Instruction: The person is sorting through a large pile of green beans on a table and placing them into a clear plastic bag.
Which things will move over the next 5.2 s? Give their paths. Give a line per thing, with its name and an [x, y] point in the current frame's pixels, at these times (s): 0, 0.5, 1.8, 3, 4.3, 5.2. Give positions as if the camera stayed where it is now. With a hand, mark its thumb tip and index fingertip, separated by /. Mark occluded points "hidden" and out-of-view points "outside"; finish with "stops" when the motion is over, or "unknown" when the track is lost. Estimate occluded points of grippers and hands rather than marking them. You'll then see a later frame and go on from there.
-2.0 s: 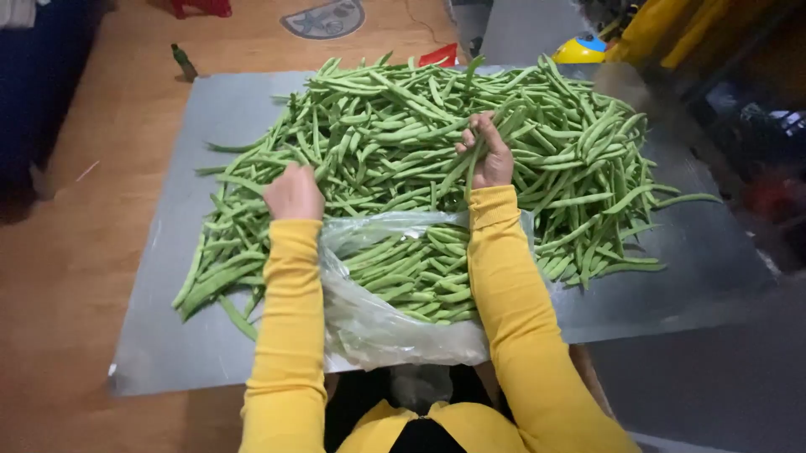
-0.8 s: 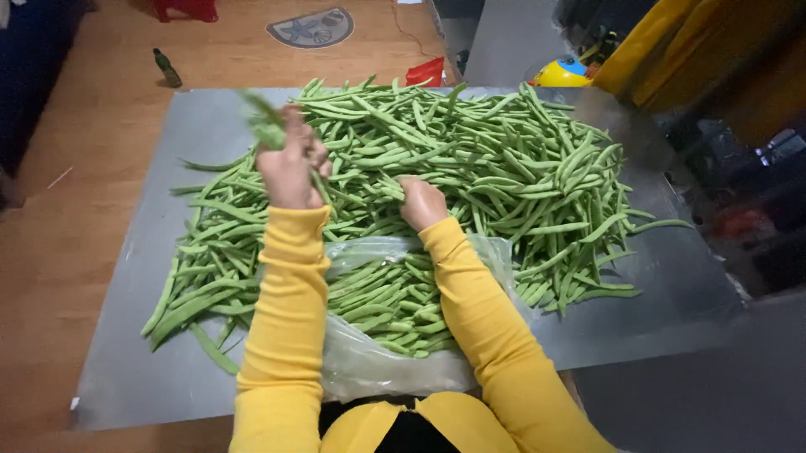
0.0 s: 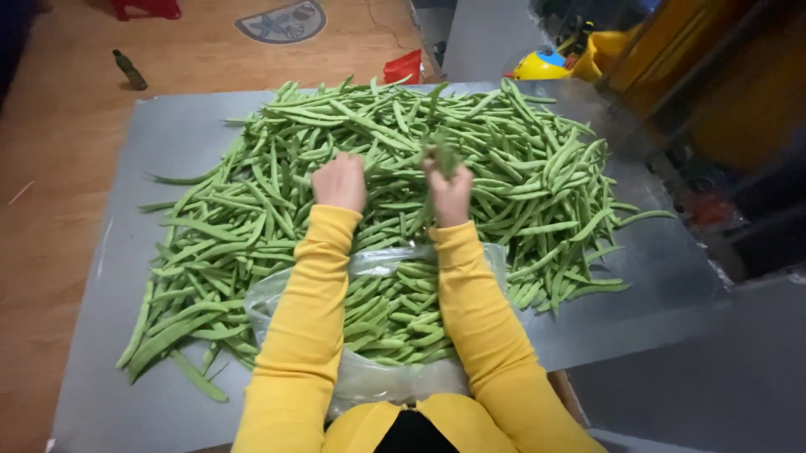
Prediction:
bunch of green beans: [349, 161] [336, 168] [275, 160] [322, 148] [299, 175] [252, 182]
bunch of green beans: [442, 164] [495, 124] [434, 126] [459, 146] [366, 165] [448, 148]
left hand: [351, 175]/[356, 172] [328, 188]/[334, 183] [284, 139]/[281, 143] [339, 173]/[335, 166] [334, 161]/[321, 147] [232, 160]/[224, 151]
right hand: [421, 159]/[423, 150] [501, 93]/[502, 95] [413, 138]/[418, 126] [452, 118]/[459, 111] [338, 187]/[340, 169] [461, 115]/[443, 125]

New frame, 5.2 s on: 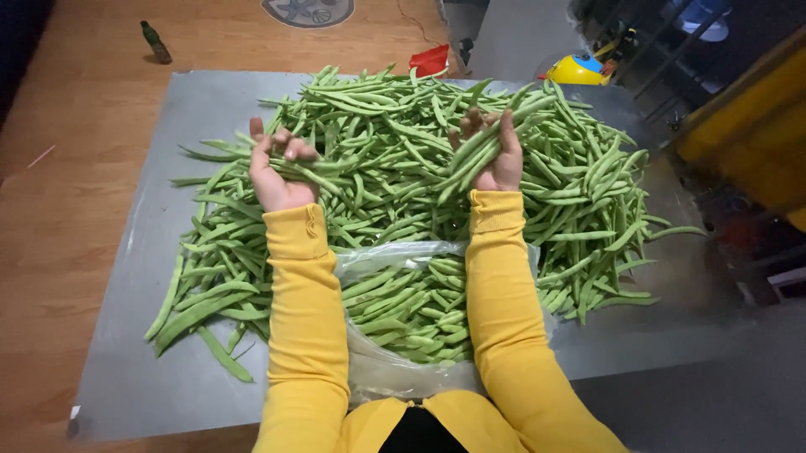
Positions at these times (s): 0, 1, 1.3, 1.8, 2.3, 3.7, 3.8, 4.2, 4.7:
bunch of green beans: [287, 161] [374, 145] [363, 151] [319, 133] [253, 153] [419, 176] [385, 154] [327, 150] [281, 156]
bunch of green beans: [491, 142] [483, 125] [505, 142] [495, 139] [399, 130] [494, 151] [490, 152] [412, 161] [431, 151]
left hand: [270, 137]/[263, 128] [357, 168]/[368, 152] [370, 168]/[372, 166] [347, 138]/[342, 134] [254, 129]/[256, 134] [418, 195]/[422, 175] [411, 165]/[415, 154] [339, 138]/[348, 144] [269, 124]/[295, 121]
right hand: [507, 110]/[488, 118] [472, 119]/[483, 113] [534, 113]/[527, 106] [504, 116]/[491, 117] [388, 154]/[398, 139] [501, 122]/[495, 115] [489, 126]/[484, 119] [393, 184]/[391, 164] [407, 170]/[411, 147]

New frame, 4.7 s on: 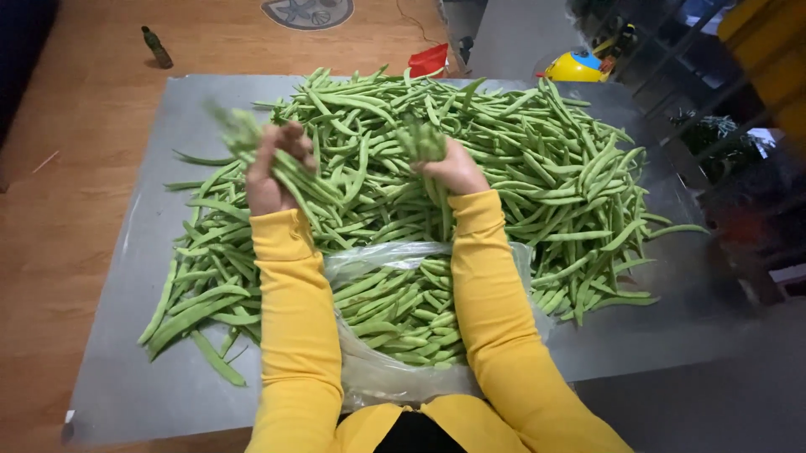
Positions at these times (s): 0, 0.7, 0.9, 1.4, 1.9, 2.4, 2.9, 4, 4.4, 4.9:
bunch of green beans: [273, 159] [350, 136] [346, 138] [383, 169] [274, 158] [333, 150] [323, 161] [281, 161] stops
bunch of green beans: [427, 151] [481, 150] [479, 149] [448, 166] [424, 167] [460, 156] [464, 160] [395, 152] [372, 168] [407, 129]
left hand: [260, 127]/[287, 123] [369, 169]/[346, 155] [352, 174]/[339, 155] [364, 195]/[370, 176] [286, 140]/[277, 116] [347, 185]/[329, 181] [339, 189]/[331, 184] [295, 154]/[302, 125] [278, 141]/[287, 128] [271, 139]/[290, 122]
right hand: [402, 170]/[407, 147] [494, 118]/[488, 111] [488, 119]/[479, 108] [437, 139]/[440, 141] [404, 155]/[411, 149] [468, 117]/[459, 117] [461, 128]/[460, 118] [400, 166]/[399, 149] [364, 192]/[362, 161] [406, 144]/[405, 140]

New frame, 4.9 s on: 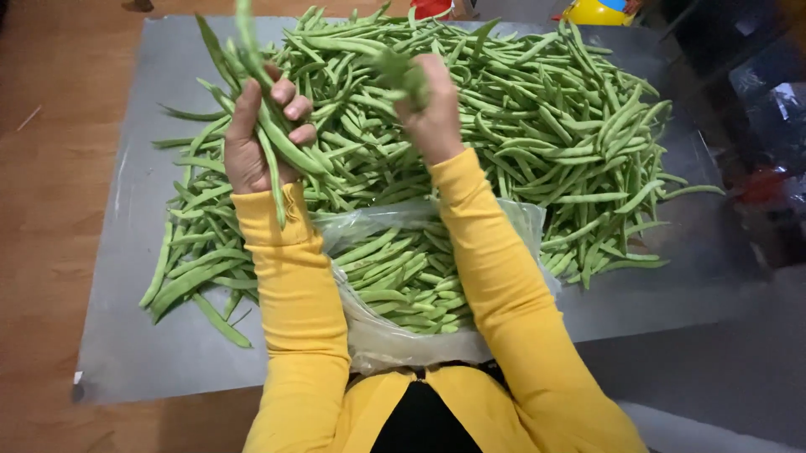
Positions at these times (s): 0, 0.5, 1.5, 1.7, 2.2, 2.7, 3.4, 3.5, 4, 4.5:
clear plastic bag: [403, 283] [403, 283] [403, 283] [403, 283] [412, 292] [420, 297] [405, 284] [408, 283] [401, 295] [402, 278]
bunch of green beans: [264, 113] [428, 195] hidden hidden hidden hidden hidden hidden hidden hidden
bunch of green beans: [405, 78] [592, 137] hidden hidden hidden hidden hidden hidden hidden hidden
left hand: [251, 88]/[272, 68] [398, 200]/[415, 202] [369, 313]/[366, 233] [335, 266]/[292, 213] [260, 282]/[252, 234] [284, 263]/[292, 225] [314, 355]/[316, 367] [325, 369]/[332, 348] [354, 336]/[306, 331] [486, 326]/[521, 277]
right hand: [404, 95]/[403, 91] [557, 122]/[568, 126] [429, 302]/[419, 231] [382, 325]/[373, 243] [398, 274]/[375, 233] [411, 320]/[370, 291] [389, 301]/[360, 244] [390, 309]/[359, 272] [483, 256]/[477, 236] [522, 257]/[529, 252]

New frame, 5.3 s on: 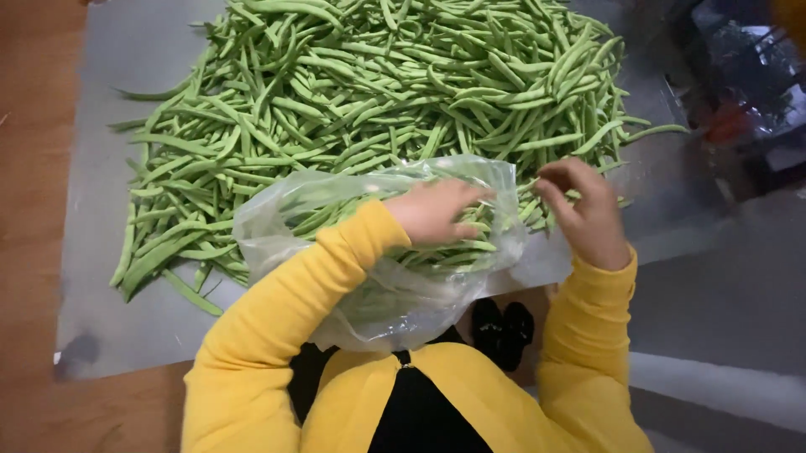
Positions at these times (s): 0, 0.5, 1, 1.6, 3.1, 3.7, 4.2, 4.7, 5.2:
small bunch of green beans: hidden hidden hidden hidden hidden [265, 110] [283, 112] [285, 106] [295, 99]
small bunch of green beans: hidden hidden hidden hidden [430, 62] [357, 71] [326, 91] [328, 93] [434, 55]
left hand: [481, 233]/[494, 193] [441, 206]/[438, 195] [421, 191]/[431, 161] [358, 124]/[360, 110] [305, 108]/[302, 82] [257, 106]/[264, 97] [282, 111]/[276, 99] [264, 98]/[265, 88] [316, 96]/[308, 80]
right hand: [532, 183]/[535, 172] [498, 203]/[492, 182] [475, 192]/[472, 186] [445, 143]/[434, 136] [465, 13]/[450, 16] [349, 74]/[344, 75] [334, 106]/[327, 106] [329, 99]/[318, 89] [467, 13]/[447, 27]

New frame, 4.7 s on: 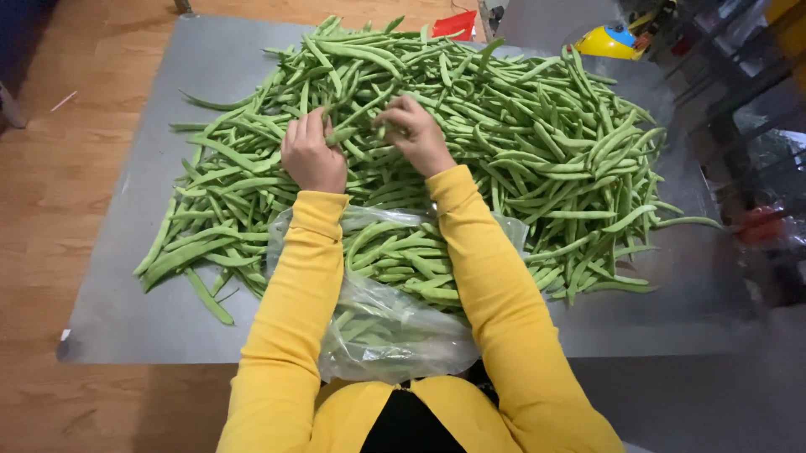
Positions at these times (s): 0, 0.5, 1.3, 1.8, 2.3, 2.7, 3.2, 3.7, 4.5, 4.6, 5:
small bunch of green beans: [340, 132] [348, 127] [337, 145] [343, 147] [357, 136] [310, 144] [328, 135] [363, 134] [366, 137] [366, 135] [342, 121]
small bunch of green beans: [382, 128] [489, 113] [389, 122] [415, 107] [514, 107] [503, 105] [400, 114] [502, 97] stops
left hand: [323, 122]/[326, 114] [368, 128]/[364, 112] [347, 114]/[340, 122] [337, 144]/[351, 133] [339, 147]/[353, 128] [318, 138]/[312, 119] [329, 127]/[325, 126] [348, 134]/[370, 107] [363, 146]/[359, 132] [360, 140]/[357, 133] [334, 113]/[335, 98]
right hand: [381, 133]/[374, 123] [528, 82]/[506, 91] [399, 134]/[383, 100] [411, 112]/[404, 103] [542, 87]/[508, 97] [507, 74]/[497, 85] [404, 120]/[400, 103] [490, 81]/[484, 91] [496, 83]/[494, 78] [496, 84]/[491, 76] [493, 83]/[487, 74]

